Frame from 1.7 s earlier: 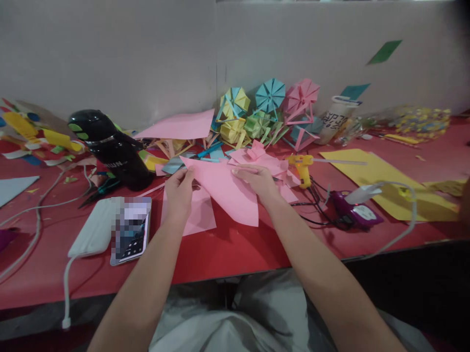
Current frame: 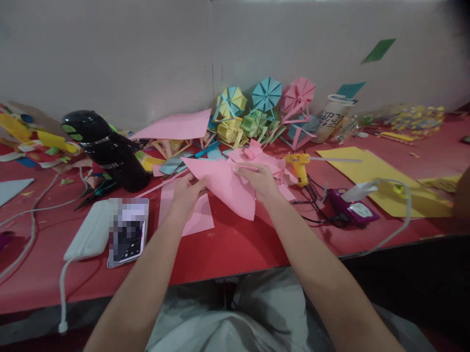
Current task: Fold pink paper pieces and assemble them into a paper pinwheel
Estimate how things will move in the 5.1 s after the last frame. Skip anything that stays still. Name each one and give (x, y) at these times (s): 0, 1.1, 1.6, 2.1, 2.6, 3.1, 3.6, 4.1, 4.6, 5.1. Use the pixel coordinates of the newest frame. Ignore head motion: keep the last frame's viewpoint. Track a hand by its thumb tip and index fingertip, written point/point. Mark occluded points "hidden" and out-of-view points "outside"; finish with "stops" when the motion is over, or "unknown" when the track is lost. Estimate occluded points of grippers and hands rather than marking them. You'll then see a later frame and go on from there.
pink paper sheet: (226, 184) (227, 183) (228, 178) (229, 174) (230, 173) (232, 171) (230, 178) (228, 183) (225, 185) (222, 189)
left hand: (211, 176)/(209, 171) (215, 173)/(212, 187) (220, 178)/(216, 187) (226, 186)/(219, 187) (225, 188)/(220, 187) (231, 193)/(223, 189) (230, 189)/(226, 189) (222, 179)/(217, 185) (212, 177)/(208, 184) (201, 171)/(203, 178)
right hand: (232, 169)/(233, 166) (235, 164)/(236, 164) (238, 162)/(240, 160) (243, 159)/(245, 155) (245, 158)/(247, 154) (246, 156)/(247, 153) (242, 160)/(243, 157) (235, 165)/(235, 164) (232, 168)/(232, 165) (229, 170)/(230, 166)

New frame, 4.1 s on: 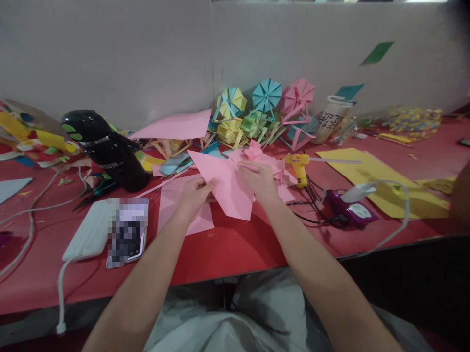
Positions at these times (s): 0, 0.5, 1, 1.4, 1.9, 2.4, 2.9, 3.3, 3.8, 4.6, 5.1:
pink paper sheet: (228, 184) (225, 185) (222, 189) (221, 190) (220, 193) (221, 195) (221, 195) (226, 180) (212, 208) (208, 215) (200, 208)
left hand: (222, 179)/(217, 186) (212, 177)/(208, 184) (201, 171)/(203, 178) (196, 170)/(198, 177) (186, 167)/(187, 172) (184, 167)/(182, 172) (178, 166)/(178, 170) (218, 183)/(215, 182) (207, 189)/(208, 193) (210, 193)/(216, 195) (199, 190)/(204, 195)
right hand: (235, 165)/(235, 165) (232, 168)/(232, 165) (229, 171)/(229, 166) (228, 171)/(228, 168) (225, 175)/(225, 173) (224, 176)/(225, 173) (225, 177)/(226, 174) (237, 164)/(238, 163) (222, 187)/(223, 182) (218, 195)/(218, 197) (233, 192)/(233, 195)

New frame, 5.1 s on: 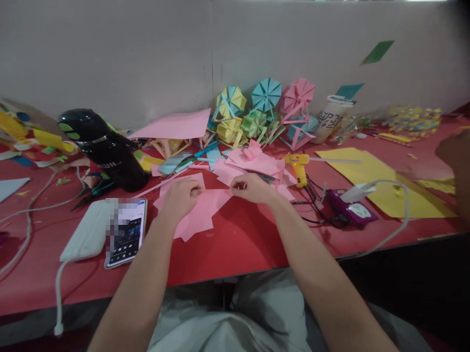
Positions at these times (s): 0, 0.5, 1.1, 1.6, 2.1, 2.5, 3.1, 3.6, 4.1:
pink paper sheet: (199, 208) (200, 206) (200, 209) (216, 188) (216, 148) (208, 183) (221, 182) (227, 190) (229, 208)
left hand: (198, 190)/(203, 195) (196, 188)/(200, 192) (207, 187)/(210, 189) (190, 185)/(191, 187) (196, 171)/(204, 175) (201, 181)/(195, 171) (203, 176)/(201, 174) (200, 186)/(202, 181) (220, 199)/(217, 196)
right hand: (232, 192)/(232, 195) (234, 179)/(232, 177) (223, 186)/(217, 189) (240, 167)/(236, 169) (246, 168)/(241, 166) (236, 195)/(231, 197) (229, 179)/(231, 180) (236, 179)/(230, 172) (231, 191)/(223, 194)

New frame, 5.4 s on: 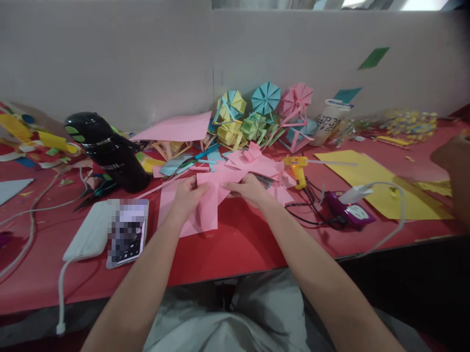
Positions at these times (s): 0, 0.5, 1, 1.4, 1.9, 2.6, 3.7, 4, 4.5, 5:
pink paper sheet: (211, 196) (211, 196) (212, 196) (213, 197) (214, 197) (215, 196) (227, 176) (228, 173) (225, 173) (221, 180)
left hand: (213, 185)/(210, 180) (211, 184)/(210, 181) (214, 184)/(213, 180) (213, 184)/(213, 181) (208, 176)/(206, 182) (203, 174)/(203, 177) (220, 184)/(214, 192) (222, 185)/(216, 189) (212, 184)/(210, 187) (195, 184)/(196, 184)
right hand: (221, 186)/(223, 183) (220, 187)/(223, 184) (218, 185)/(219, 174) (219, 185)/(218, 172) (220, 184)/(220, 179) (221, 184)/(221, 178) (236, 168)/(239, 172) (240, 164)/(241, 169) (238, 164)/(237, 164) (244, 161)/(240, 157)

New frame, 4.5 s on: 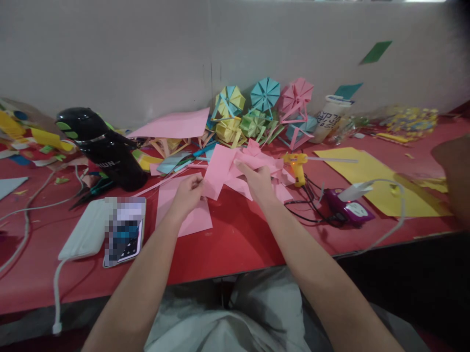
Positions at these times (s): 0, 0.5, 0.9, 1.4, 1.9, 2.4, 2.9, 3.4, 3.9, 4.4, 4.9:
pink paper sheet: (223, 170) (219, 178) (222, 208) (227, 209) (222, 204) (218, 201) (219, 193) (222, 201) (220, 183) (223, 174) (221, 181)
left hand: (210, 182)/(208, 185) (193, 182)/(194, 182) (208, 194)/(210, 198) (215, 192)/(217, 195) (205, 186)/(208, 190) (200, 185)/(202, 187) (199, 181)/(200, 184) (209, 184)/(212, 185) (198, 184)/(198, 186) (193, 185)/(193, 188) (196, 169)/(197, 169)
right hand: (237, 161)/(236, 161) (242, 158)/(239, 154) (228, 194)/(225, 193) (222, 193)/(219, 195) (227, 189)/(226, 191) (232, 188)/(233, 190) (224, 181)/(235, 188) (217, 185)/(214, 192) (228, 173)/(223, 174) (242, 163)/(240, 169) (232, 173)/(233, 168)

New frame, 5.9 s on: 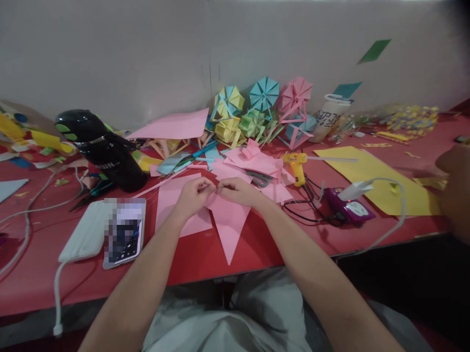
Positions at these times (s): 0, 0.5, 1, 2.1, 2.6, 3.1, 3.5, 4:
pink paper sheet: (227, 217) (209, 201) (216, 192) (212, 192) (214, 202) (216, 207) stops
left hand: (215, 187)/(214, 190) (189, 177)/(189, 180) (197, 168)/(195, 172) (196, 192)/(206, 183) (203, 198)/(210, 188) (209, 192)/(216, 182) stops
right hand: (221, 192)/(223, 196) (237, 192)/(240, 198) (223, 180)/(219, 176) (226, 183)/(223, 170) (225, 186)/(221, 182) (227, 184)/(222, 177) stops

